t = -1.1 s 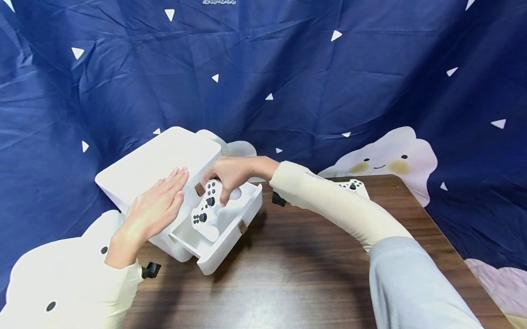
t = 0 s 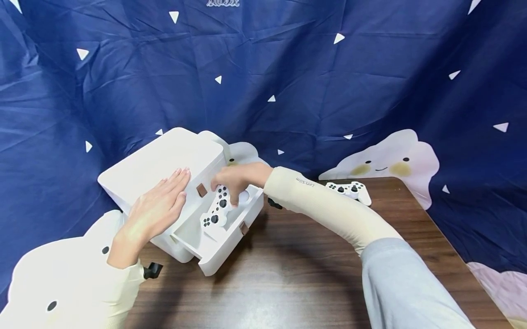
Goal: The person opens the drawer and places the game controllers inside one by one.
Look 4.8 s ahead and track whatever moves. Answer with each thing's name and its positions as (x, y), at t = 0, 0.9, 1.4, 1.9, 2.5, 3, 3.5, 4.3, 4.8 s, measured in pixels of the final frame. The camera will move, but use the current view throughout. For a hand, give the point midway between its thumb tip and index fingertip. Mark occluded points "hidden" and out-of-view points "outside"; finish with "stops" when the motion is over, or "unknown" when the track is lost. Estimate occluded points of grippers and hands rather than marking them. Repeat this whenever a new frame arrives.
right hand: (230, 199) (233, 197) (238, 195) (254, 204) (265, 229) (252, 233) (252, 234) (250, 233) (246, 228)

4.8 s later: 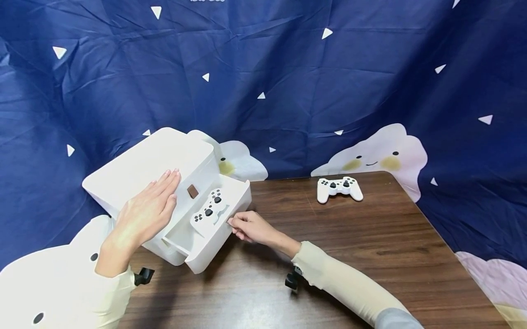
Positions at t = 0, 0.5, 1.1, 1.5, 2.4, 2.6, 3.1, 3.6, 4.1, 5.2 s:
white drawer with brown tab: (217, 220) (205, 216) (198, 210) stops
white drawer with brown tab: hidden hidden (204, 225) (204, 225) (204, 225) (204, 225) (203, 223) (204, 224) (208, 229) (220, 233)
right hand: (239, 228) (224, 219) (212, 213) (208, 212) (217, 221) (216, 221) (213, 226) (213, 227) (221, 230) (240, 241)

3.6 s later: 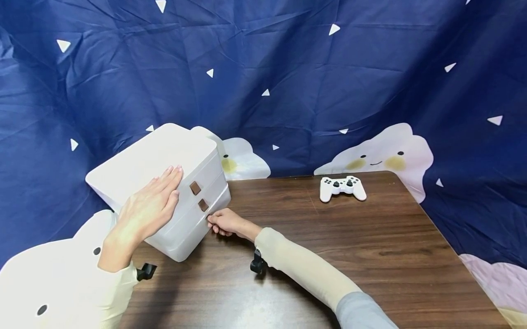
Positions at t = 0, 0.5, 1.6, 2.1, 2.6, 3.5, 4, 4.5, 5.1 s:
white drawer with brown tab: (206, 221) (210, 226) (222, 230) (227, 233) stops
right hand: (216, 224) (224, 227) (242, 239) (249, 242) (255, 243) (302, 212) (339, 188) (360, 173) (357, 177)

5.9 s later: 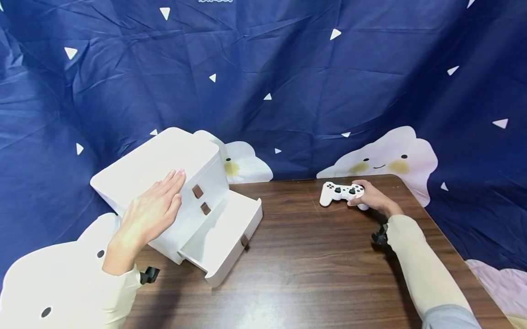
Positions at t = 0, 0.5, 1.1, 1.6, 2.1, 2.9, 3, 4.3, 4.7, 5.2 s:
white game controller: (343, 193) (341, 196) (340, 195) (341, 195) (338, 189) (322, 179) (319, 179) (276, 188) (263, 192) (246, 197)
right hand: (356, 193) (355, 195) (355, 193) (356, 193) (354, 187) (336, 176) (333, 175) (291, 182) (278, 185) (260, 189)

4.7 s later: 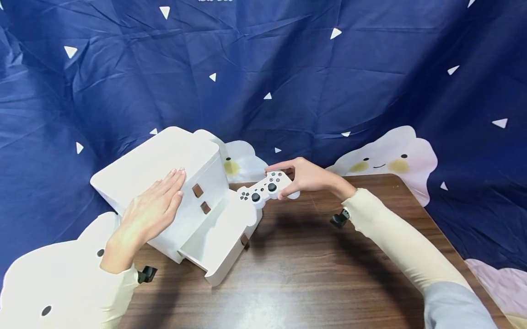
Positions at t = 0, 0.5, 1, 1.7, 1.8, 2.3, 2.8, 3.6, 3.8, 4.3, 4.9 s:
white game controller: (263, 191) (247, 197) (237, 204) (223, 214) (222, 217) (226, 225) stops
right hand: (278, 185) (260, 188) (248, 193) (234, 201) (232, 205) (229, 213) (231, 214) (235, 213) (233, 208) (237, 208) (252, 208)

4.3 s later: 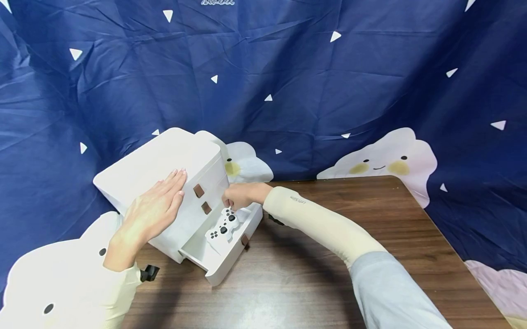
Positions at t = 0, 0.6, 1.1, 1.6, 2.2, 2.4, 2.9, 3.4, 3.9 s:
white drawer with brown tab: (231, 238) (231, 238) (231, 238) (231, 238) (231, 237) (231, 238) (231, 237) (219, 231) hidden
right hand: (237, 208) (252, 208) (263, 216) (264, 235) (252, 240) (252, 241) (249, 245) (235, 235) unknown

